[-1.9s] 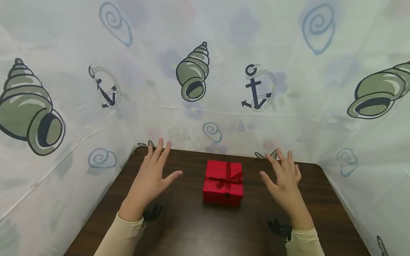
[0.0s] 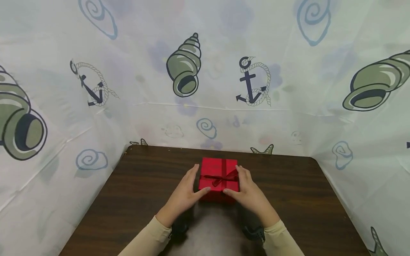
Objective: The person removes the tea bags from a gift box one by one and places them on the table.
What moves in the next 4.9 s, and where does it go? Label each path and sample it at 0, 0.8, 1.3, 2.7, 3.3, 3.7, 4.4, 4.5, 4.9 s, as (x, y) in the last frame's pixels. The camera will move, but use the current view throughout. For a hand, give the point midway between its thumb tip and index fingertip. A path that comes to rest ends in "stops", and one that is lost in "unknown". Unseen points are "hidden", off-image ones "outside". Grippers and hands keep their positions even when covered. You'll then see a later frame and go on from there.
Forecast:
red gift box lid with ribbon bow: (219, 176) (219, 175) (221, 173) (219, 166) (198, 165) (183, 168) (177, 172) (177, 172) (174, 170)
left hand: (199, 176) (200, 177) (201, 177) (197, 174) (174, 176) (159, 179) (153, 179) stops
right hand: (225, 177) (227, 180) (227, 180) (227, 174) (208, 175) (194, 178) (185, 183) stops

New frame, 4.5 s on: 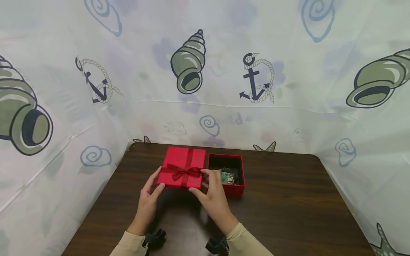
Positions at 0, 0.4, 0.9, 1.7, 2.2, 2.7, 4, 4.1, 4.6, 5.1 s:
red gift box lid with ribbon bow: (183, 168) (179, 165) (176, 167) (176, 174) (178, 174) stops
left hand: (158, 175) (157, 175) (154, 177) (155, 178) (156, 178) (157, 178) (159, 175) (160, 174) (172, 162) (198, 159)
right hand: (190, 179) (189, 179) (183, 185) (183, 190) (186, 190) (183, 192) (186, 184) (190, 180) (217, 161) (225, 159)

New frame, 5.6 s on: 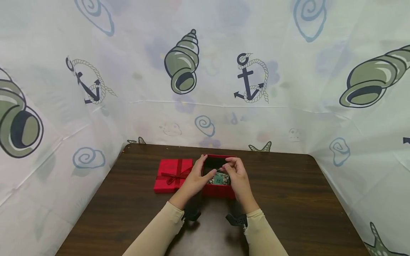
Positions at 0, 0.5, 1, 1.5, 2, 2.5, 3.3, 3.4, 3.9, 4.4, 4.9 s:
tea bag with teal label: (219, 178) (219, 178) (219, 178) (219, 178) (219, 178) (219, 178) (219, 177) (218, 176) (218, 170) (218, 166) (229, 164)
right hand: (220, 162) (219, 162) (215, 162) (210, 164) (212, 166) (209, 169) (208, 171) (208, 171) (209, 160) (210, 160) (229, 156)

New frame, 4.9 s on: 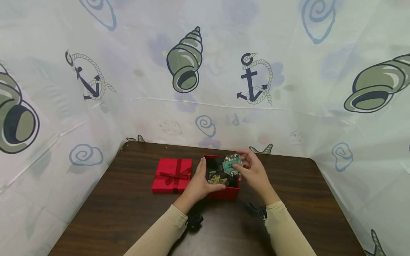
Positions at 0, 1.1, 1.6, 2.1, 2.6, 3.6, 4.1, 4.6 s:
tea bag with teal label: (231, 166) (264, 172) (258, 178) (258, 178) (256, 176) (255, 173) stops
right hand: (230, 157) (264, 170) (255, 173) (255, 174) (250, 176) stops

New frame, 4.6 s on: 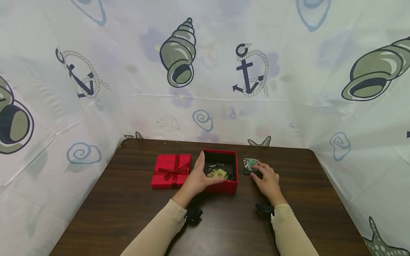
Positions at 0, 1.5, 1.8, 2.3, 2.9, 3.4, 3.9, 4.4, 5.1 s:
right hand: (246, 170) (239, 161) (229, 158) (212, 166) (208, 170) (208, 167) (207, 165) (207, 165) (209, 156)

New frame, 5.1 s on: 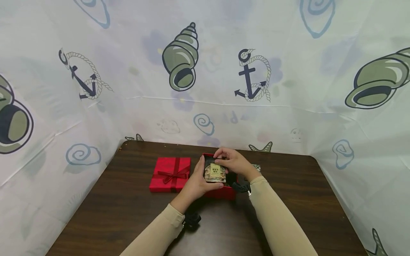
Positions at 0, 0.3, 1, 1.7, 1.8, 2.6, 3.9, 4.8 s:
tea bag with yellow label: (215, 171) (215, 170) (216, 165) (234, 163) (239, 166) (257, 171) (277, 173) (274, 174)
right hand: (209, 160) (208, 163) (212, 159) (230, 159) (234, 161) (254, 172) (276, 177) (273, 178)

